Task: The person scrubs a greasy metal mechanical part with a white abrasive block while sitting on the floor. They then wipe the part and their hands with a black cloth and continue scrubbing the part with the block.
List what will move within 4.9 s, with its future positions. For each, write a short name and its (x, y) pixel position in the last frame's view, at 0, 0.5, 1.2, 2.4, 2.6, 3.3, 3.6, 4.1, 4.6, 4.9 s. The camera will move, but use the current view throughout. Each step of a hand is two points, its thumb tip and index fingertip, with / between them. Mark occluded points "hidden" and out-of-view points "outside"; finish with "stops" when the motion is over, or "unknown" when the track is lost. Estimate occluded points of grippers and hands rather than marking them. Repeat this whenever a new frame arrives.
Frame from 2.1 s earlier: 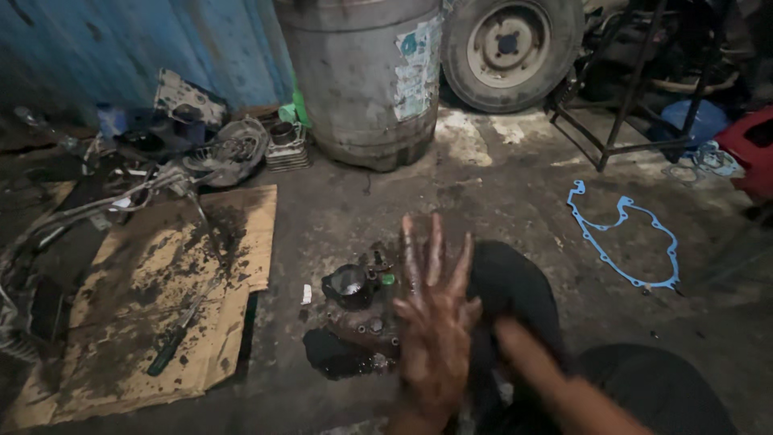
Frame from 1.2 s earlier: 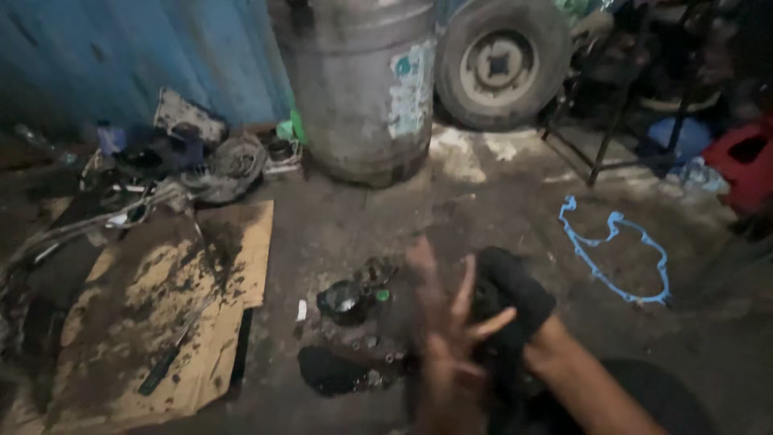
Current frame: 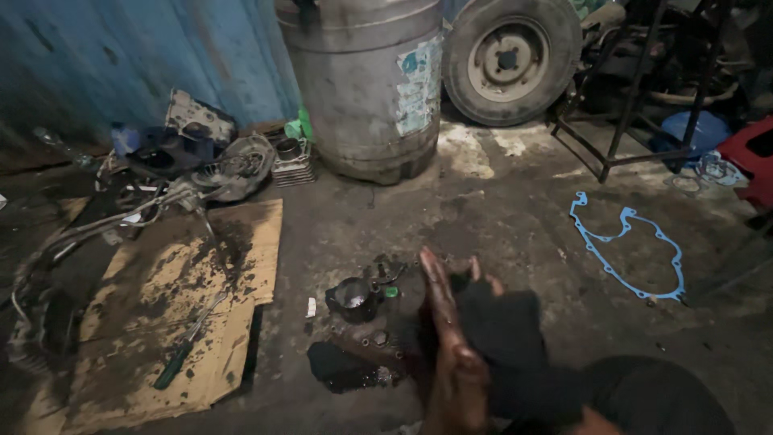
black cloth: (507, 344) (540, 318) (520, 311) (480, 319) (445, 322) (457, 328) (455, 332) (459, 354) (480, 323) (482, 307)
left hand: (461, 357)/(423, 270) (501, 336)/(414, 250) (526, 321)/(447, 246) (415, 293)/(403, 296) (388, 278)/(390, 290) (545, 382)/(543, 367) (571, 395)/(570, 354) (418, 307)/(410, 298) (309, 302)/(381, 260) (418, 312)/(454, 282)
right hand: (477, 253)/(461, 245) (480, 273)/(462, 266) (461, 295)/(455, 282) (503, 290)/(481, 289) (521, 274)/(516, 268) (480, 355)/(484, 354) (484, 347)/(478, 343) (472, 331)/(455, 322) (508, 309)/(483, 282) (463, 324)/(473, 308)

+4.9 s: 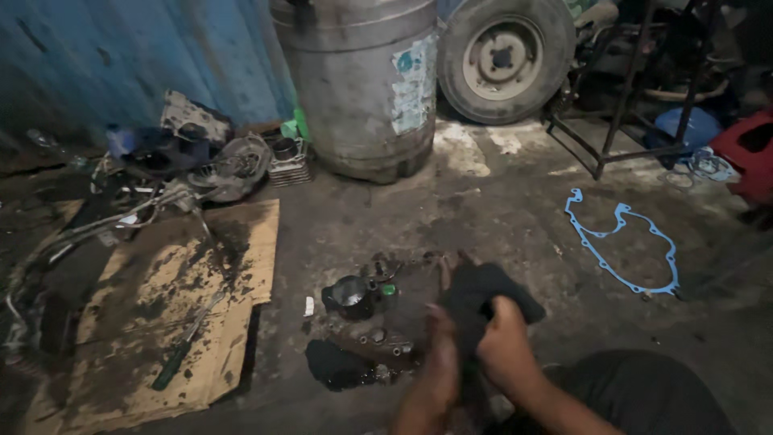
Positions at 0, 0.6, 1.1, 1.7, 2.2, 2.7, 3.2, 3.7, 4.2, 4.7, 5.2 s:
black cloth: (483, 302) (517, 307) (491, 307) (529, 303) (479, 307) (501, 288) (522, 307) (528, 297) (497, 306) (508, 307) (505, 308)
left hand: (419, 305)/(455, 276) (508, 328)/(521, 291) (454, 314)/(473, 320) (374, 291)/(449, 257) (319, 297)/(380, 243) (473, 313)/(465, 254) (429, 303)/(446, 236) (451, 311)/(458, 246) (384, 308)/(439, 263) (497, 345)/(469, 299) (411, 297)/(434, 263)
right hand: (465, 319)/(474, 302) (512, 264)/(496, 268) (476, 316)/(476, 290) (516, 260)/(498, 256) (497, 301)/(483, 279) (484, 310)/(489, 283) (541, 265)/(508, 267) (521, 262)/(504, 270) (506, 311)/(489, 305) (500, 335)/(498, 325) (559, 275)/(522, 270)

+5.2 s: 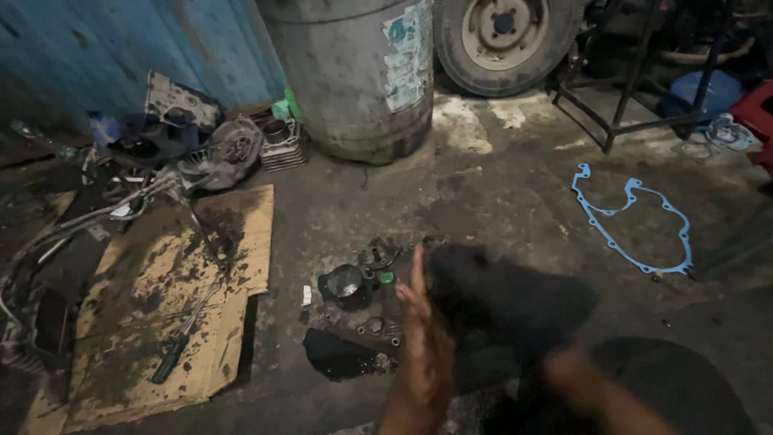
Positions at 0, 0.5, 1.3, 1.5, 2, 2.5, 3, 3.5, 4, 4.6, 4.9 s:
black cloth: (507, 302) (533, 274) (485, 293) (468, 320) (411, 353) (358, 295) (436, 306) (405, 314) (410, 306) (317, 312) (428, 315)
left hand: (404, 297)/(429, 257) (491, 353)/(482, 335) (476, 317)/(454, 327) (436, 310)/(395, 305) (315, 296)/(311, 289) (353, 314)/(346, 273) (447, 328)/(423, 289) (379, 333)/(387, 295) (406, 290)/(422, 289) (272, 313)/(317, 295) (423, 341)/(419, 304)
right hand: (567, 266)/(526, 261) (578, 274)/(537, 266) (522, 339)/(503, 294) (472, 370)/(444, 304) (512, 394)/(424, 311) (579, 229)/(465, 213) (497, 338)/(428, 256) (534, 290)/(422, 278) (420, 431)/(409, 308) (437, 400)/(413, 331) (440, 414)/(427, 339)

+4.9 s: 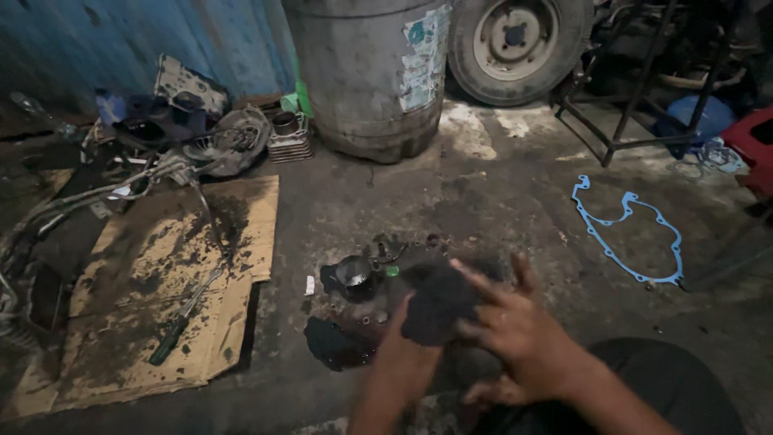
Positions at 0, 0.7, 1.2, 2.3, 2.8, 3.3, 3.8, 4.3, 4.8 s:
black cloth: (444, 302) (471, 354) (464, 321) (509, 301) (621, 225) (595, 248) (570, 270) stops
flat whitish abrasive strip: (495, 293) (495, 293) (495, 293) (495, 293) (495, 293) (495, 293) (470, 260) (466, 254) (474, 254)
left hand: (443, 325)/(441, 289) (487, 333)/(499, 334) (440, 320)/(444, 298) (552, 346)/(509, 283) (555, 349)/(545, 308) (344, 233)/(337, 221) (365, 287)/(351, 251) (360, 289)/(360, 250) (371, 288)/(361, 246)
right hand: (463, 391)/(453, 319) (504, 361)/(458, 308) (500, 385)/(456, 289) (526, 262)/(518, 251) (664, 212)/(666, 199) (535, 265)/(538, 256) (505, 291)/(503, 285) (503, 291)/(511, 277) (508, 298)/(510, 289)

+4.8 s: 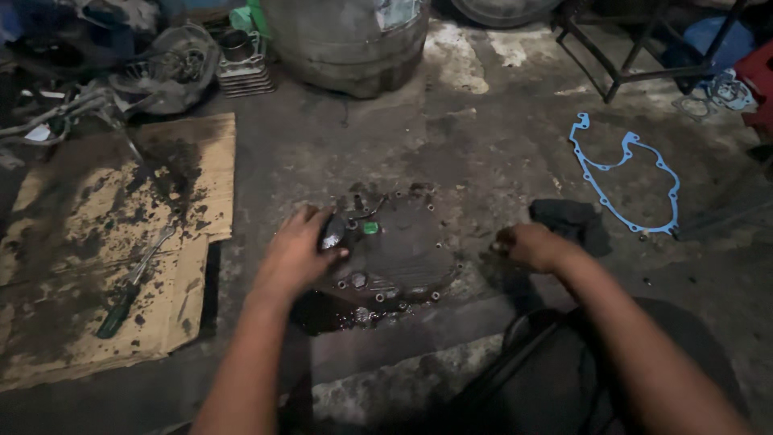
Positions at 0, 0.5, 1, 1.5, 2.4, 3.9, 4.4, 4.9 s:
greasy metal engine cover: (386, 250) (386, 250) (384, 250) (395, 262) (383, 255) (371, 252) (373, 256) (382, 265)
flat whitish abrasive strip: (496, 247) (464, 247) (459, 223) (443, 217) (502, 158) (489, 156) (528, 103) (488, 101)
left hand: (344, 254)/(330, 204) (360, 244)/(321, 208) (360, 249)/(316, 209) (375, 259)/(328, 232) (332, 208)/(306, 235) (322, 212)/(298, 223) (321, 211)/(282, 214) (334, 215)/(289, 202)
right hand: (495, 253)/(497, 242) (454, 261)/(470, 284) (452, 245)/(465, 274) (455, 232)/(467, 245) (471, 192)/(483, 208) (481, 215)/(491, 215) (491, 197)/(505, 214) (508, 188)/(509, 199)

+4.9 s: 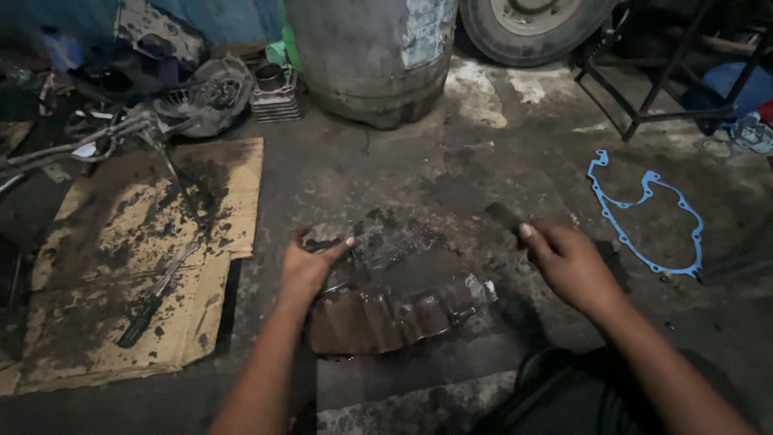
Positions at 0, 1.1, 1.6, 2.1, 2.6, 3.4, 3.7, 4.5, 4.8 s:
greasy metal engine cover: (396, 300) (397, 330) (397, 328) (386, 326) stops
flat whitish abrasive strip: (505, 219) (456, 348) (440, 331) (394, 356) (392, 374) (388, 324) (389, 322) (389, 361) (398, 364)
left hand: (351, 246)/(309, 230) (366, 264)/(324, 220) (368, 261)/(325, 219) stops
right hand: (525, 232)/(525, 241) (484, 345)/(477, 329) (477, 331)/(463, 316) (424, 363)/(417, 344) (425, 378)/(418, 359) (421, 335)/(417, 321) (424, 336)/(424, 320) (414, 374)/(413, 355) (432, 376)/(420, 353)

